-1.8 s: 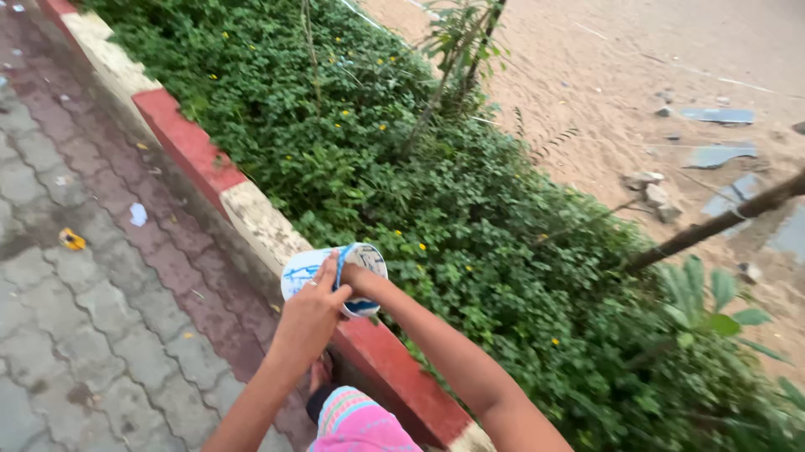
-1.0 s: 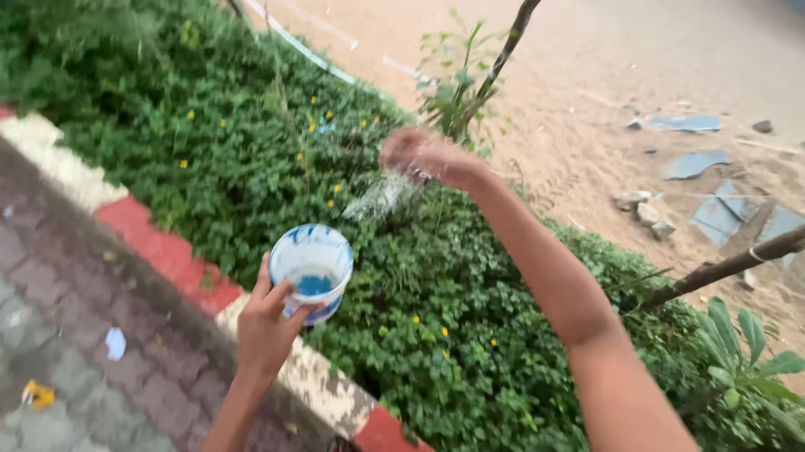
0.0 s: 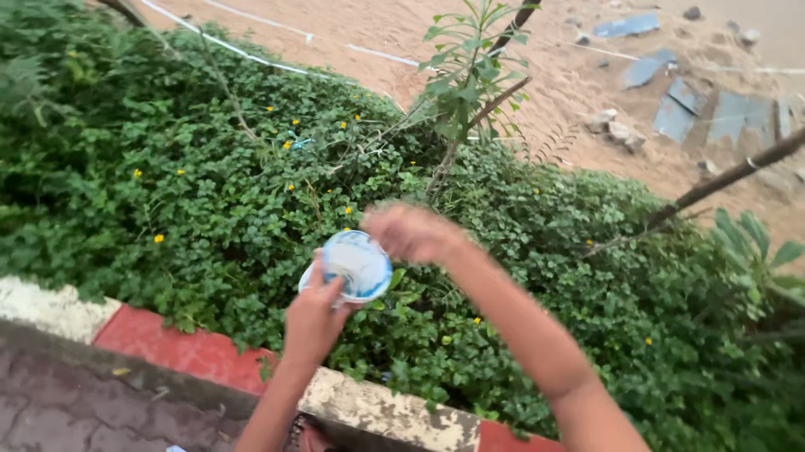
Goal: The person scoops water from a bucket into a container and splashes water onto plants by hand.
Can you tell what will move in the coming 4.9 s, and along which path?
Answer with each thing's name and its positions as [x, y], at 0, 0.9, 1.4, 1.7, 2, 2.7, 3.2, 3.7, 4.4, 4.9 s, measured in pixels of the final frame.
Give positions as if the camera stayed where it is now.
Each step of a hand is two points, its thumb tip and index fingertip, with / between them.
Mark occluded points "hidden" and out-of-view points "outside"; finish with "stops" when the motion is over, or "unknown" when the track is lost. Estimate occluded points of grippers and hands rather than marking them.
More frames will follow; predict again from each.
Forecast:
small white container with blue paint marks: [350, 269] [291, 274] [203, 235] [149, 227] [149, 245] outside outside [148, 181] [228, 148] [328, 213]
left hand: [354, 304]/[343, 282] [290, 306]/[293, 285] [201, 263]/[187, 249] [146, 247]/[130, 233] [131, 238]/[148, 216] outside outside [130, 125]/[161, 144] [173, 96]/[199, 111] [308, 200]/[309, 186]
right hand: [376, 225]/[389, 232] [304, 304]/[299, 290] [273, 88]/[274, 101] [251, 78]/[258, 83] [244, 171]/[244, 180] outside [80, 24]/[92, 18] [188, 175]/[175, 188] [464, 46]/[457, 74] [471, 220]/[477, 207]

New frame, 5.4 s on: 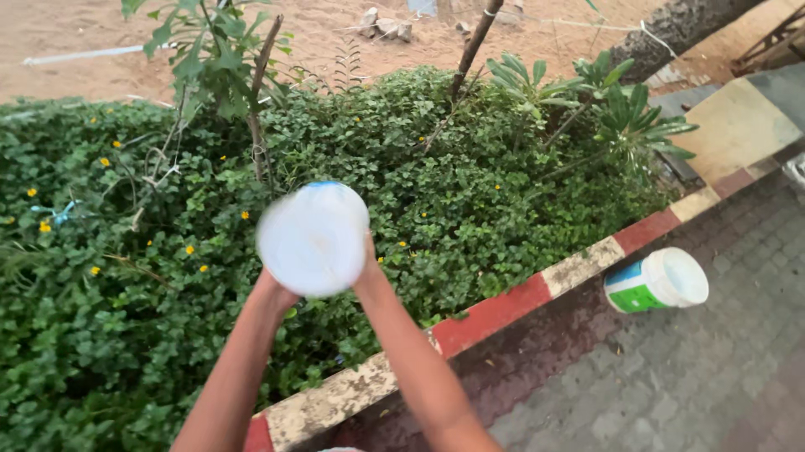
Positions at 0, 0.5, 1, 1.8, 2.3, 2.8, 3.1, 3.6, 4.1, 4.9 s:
small white container with blue paint marks: [314, 239] [261, 136] [200, 84] [170, 199] [193, 186] [235, 172] [257, 205] [269, 208] [341, 202] [579, 293]
left hand: [287, 218]/[314, 216] [257, 154]/[287, 155] [78, 71]/[153, 86] [168, 212]/[148, 199] [193, 205]/[172, 189] [236, 191]/[218, 177] [259, 213]/[242, 197] [271, 219]/[253, 204] [335, 220]/[322, 205] [585, 304]/[579, 282]
right hand: [348, 210]/[327, 206] [318, 151]/[296, 149] outside [283, 112]/[271, 96] [318, 80]/[311, 72] [323, 108]/[315, 102] [330, 179]/[319, 160] [348, 158]/[341, 147] [406, 206]/[400, 167] [573, 312]/[589, 313]

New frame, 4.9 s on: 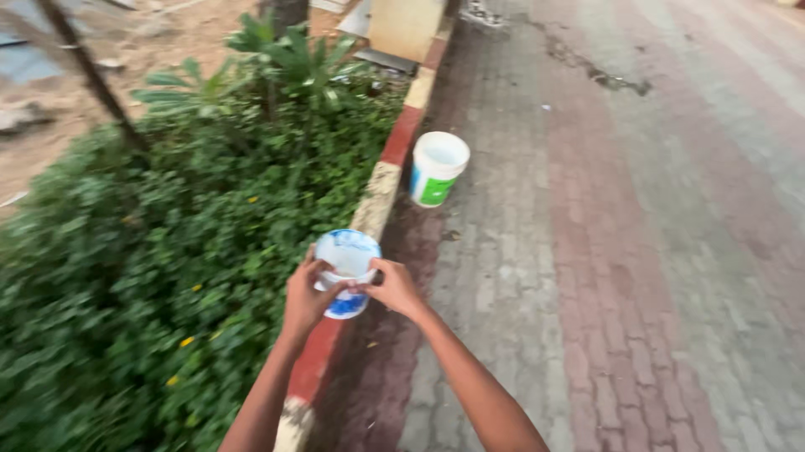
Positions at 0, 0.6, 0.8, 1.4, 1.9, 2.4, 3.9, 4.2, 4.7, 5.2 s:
small white container with blue paint marks: [346, 270] [516, 150] [524, 120] [485, 109] [478, 167] [468, 182] [470, 117] [482, 110] [506, 94] [485, 52]
left hand: [352, 279]/[334, 264] [487, 153]/[465, 133] [459, 129]/[440, 120] [451, 119]/[430, 120] [480, 172]/[458, 181] [489, 174]/[463, 171] [469, 148]/[441, 150] [472, 148]/[449, 147] [476, 115]/[457, 126] [476, 58]/[462, 64]
right hand: [359, 287]/[373, 273] [519, 166]/[533, 161] [525, 139]/[537, 139] [495, 123]/[499, 114] [483, 170]/[482, 167] [461, 200]/[458, 200] [477, 125]/[482, 121] [492, 119]/[493, 113] [520, 104]/[522, 97] [509, 52]/[509, 44]

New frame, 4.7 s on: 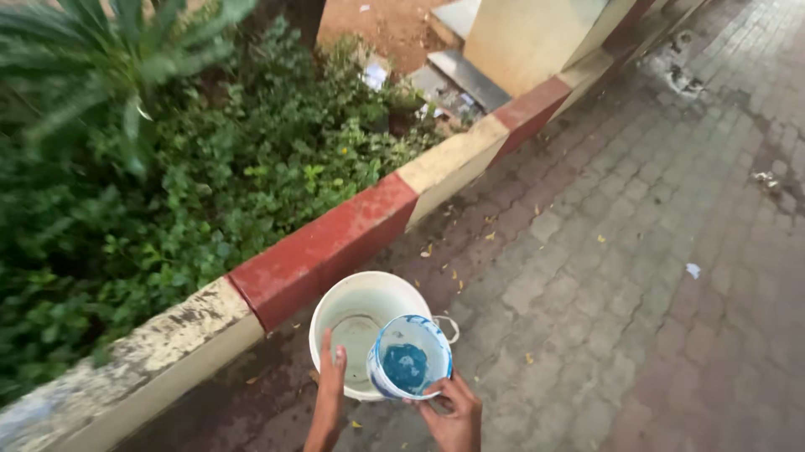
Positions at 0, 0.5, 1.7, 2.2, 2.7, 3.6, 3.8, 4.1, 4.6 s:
small white container with blue paint marks: [409, 358] [329, 309] outside outside outside outside outside outside outside
left hand: [342, 346]/[327, 327] [314, 301]/[311, 277] outside outside outside outside outside outside outside
right hand: [414, 398]/[428, 390] [353, 362]/[367, 344] outside outside outside unknown

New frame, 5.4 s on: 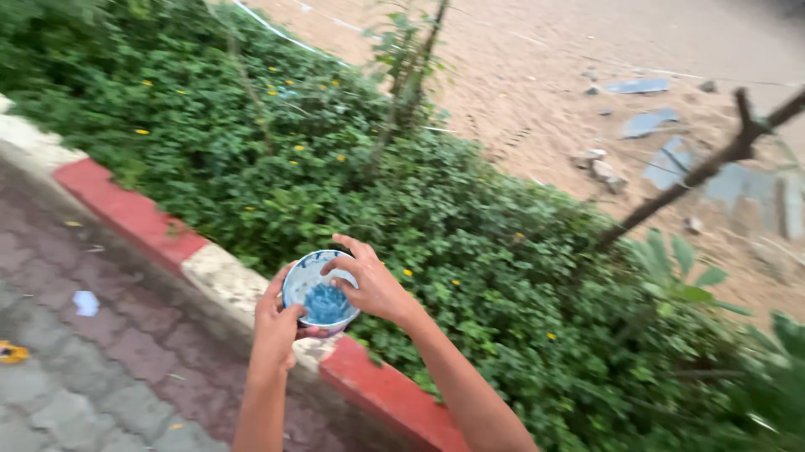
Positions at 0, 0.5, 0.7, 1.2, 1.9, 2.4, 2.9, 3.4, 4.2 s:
small white container with blue paint marks: [321, 294] [222, 260] [218, 249] [226, 195] [220, 146] [208, 121] [174, 108] [152, 103] [174, 122]
left hand: [304, 311]/[295, 266] [209, 275]/[199, 233] [199, 253]/[192, 219] [205, 201]/[207, 170] [197, 147]/[208, 120] [191, 121]/[206, 99] [151, 107]/[168, 84] [130, 105]/[143, 80] [150, 124]/[164, 99]
right hand: [335, 286]/[326, 272] [213, 254]/[212, 243] [200, 247]/[211, 243] [215, 200]/[228, 208] [310, 67]/[310, 74] [200, 123]/[209, 130] outside [153, 83]/[148, 79] [271, 34]/[261, 26]

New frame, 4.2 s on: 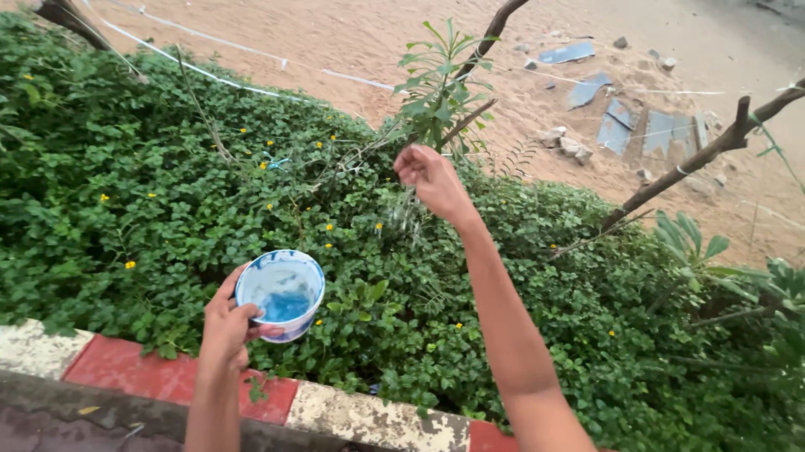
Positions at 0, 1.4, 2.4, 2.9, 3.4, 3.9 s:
small white container with blue paint marks: [279, 296] outside hidden hidden hidden hidden
left hand: [258, 314]/[249, 266] outside unknown
right hand: [413, 174]/[397, 166] outside unknown

